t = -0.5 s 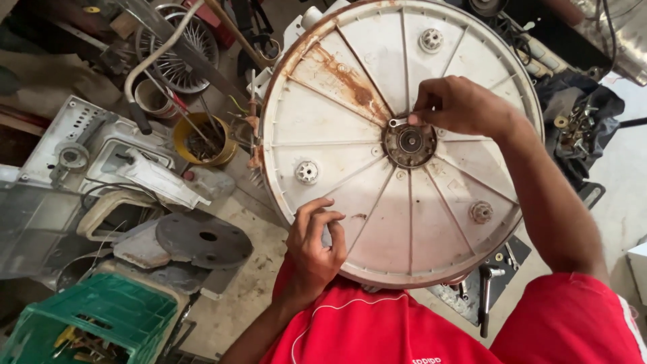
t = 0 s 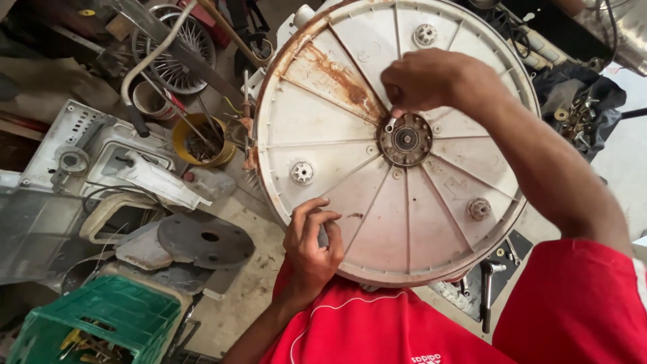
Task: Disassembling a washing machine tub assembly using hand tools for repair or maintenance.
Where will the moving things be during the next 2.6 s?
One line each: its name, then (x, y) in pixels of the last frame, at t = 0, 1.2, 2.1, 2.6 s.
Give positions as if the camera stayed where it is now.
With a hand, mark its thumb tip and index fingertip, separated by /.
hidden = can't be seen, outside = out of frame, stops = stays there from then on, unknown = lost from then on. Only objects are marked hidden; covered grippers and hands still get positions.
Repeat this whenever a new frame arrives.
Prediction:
small silver combination wrench: (392, 121) (481, 275) (471, 254) (485, 263)
left hand: (328, 225)/(335, 216) (336, 229)/(344, 226) (427, 253)/(434, 250) (461, 199)/(471, 197)
right hand: (394, 114)/(403, 106) (476, 282)/(478, 276) (459, 259)/(466, 251) (494, 282)/(490, 277)

